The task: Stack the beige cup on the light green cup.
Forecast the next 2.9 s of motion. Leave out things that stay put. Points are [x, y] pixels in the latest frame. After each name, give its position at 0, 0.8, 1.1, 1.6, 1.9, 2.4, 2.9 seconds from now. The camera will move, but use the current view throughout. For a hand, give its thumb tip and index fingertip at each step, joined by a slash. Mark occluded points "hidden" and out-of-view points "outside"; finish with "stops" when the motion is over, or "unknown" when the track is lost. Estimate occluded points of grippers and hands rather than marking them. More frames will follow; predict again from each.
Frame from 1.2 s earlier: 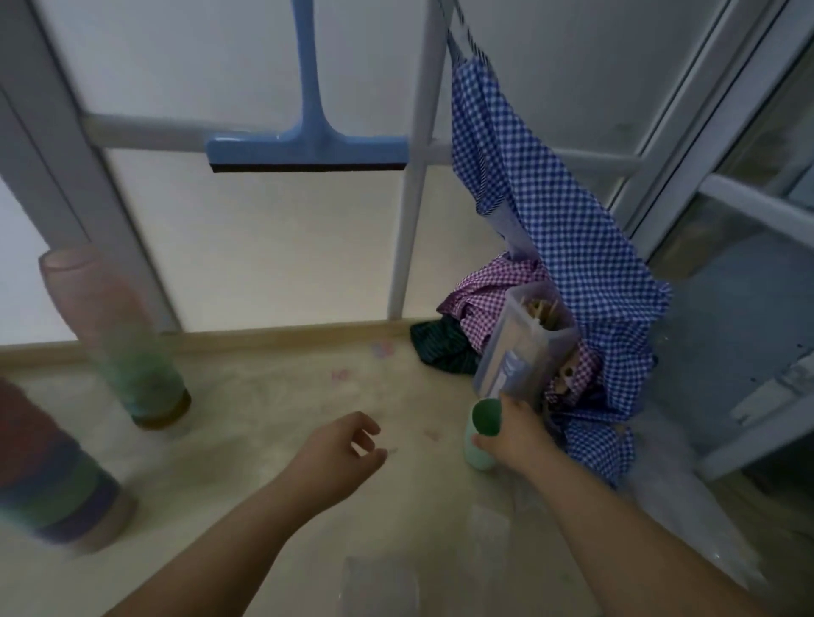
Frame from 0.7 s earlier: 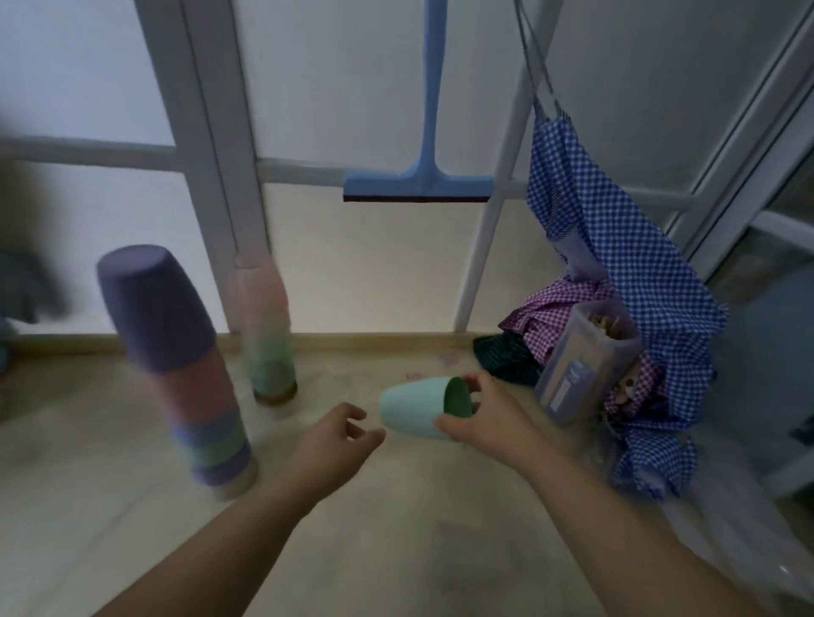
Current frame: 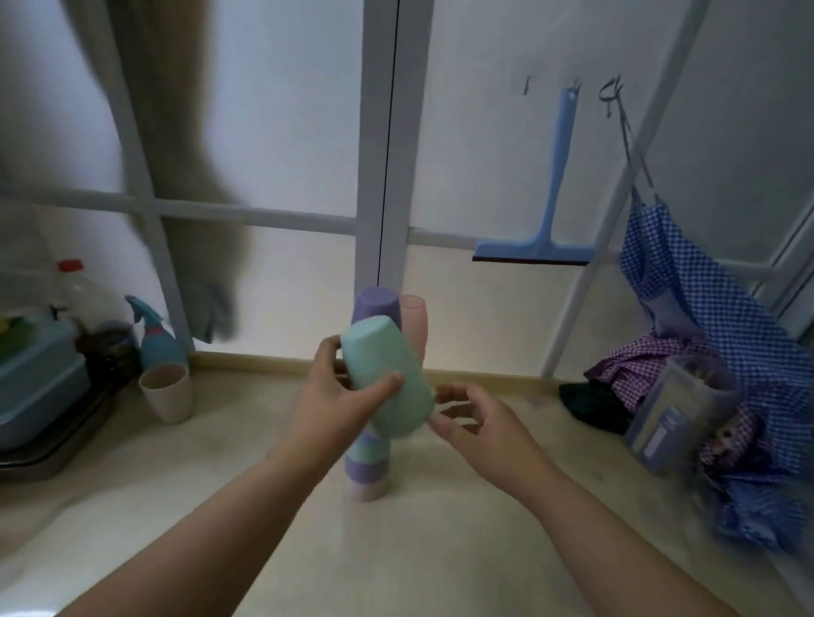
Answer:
light green cup: [387, 377] [377, 301] stops
beige cup: [168, 393] [168, 393] [168, 393] [168, 393] [173, 385] [194, 384] [237, 350]
left hand: [400, 375]/[362, 338] [385, 323]/[360, 301] [267, 370]/[257, 358] [153, 385]/[142, 365] [180, 384]/[154, 365] [177, 381]/[165, 366] [226, 398]/[205, 361]
right hand: [425, 416]/[433, 393] [373, 418]/[368, 409] [274, 436]/[266, 428] [196, 423]/[189, 419] [211, 437]/[201, 426] [200, 399]/[223, 400] [212, 359]/[249, 330]

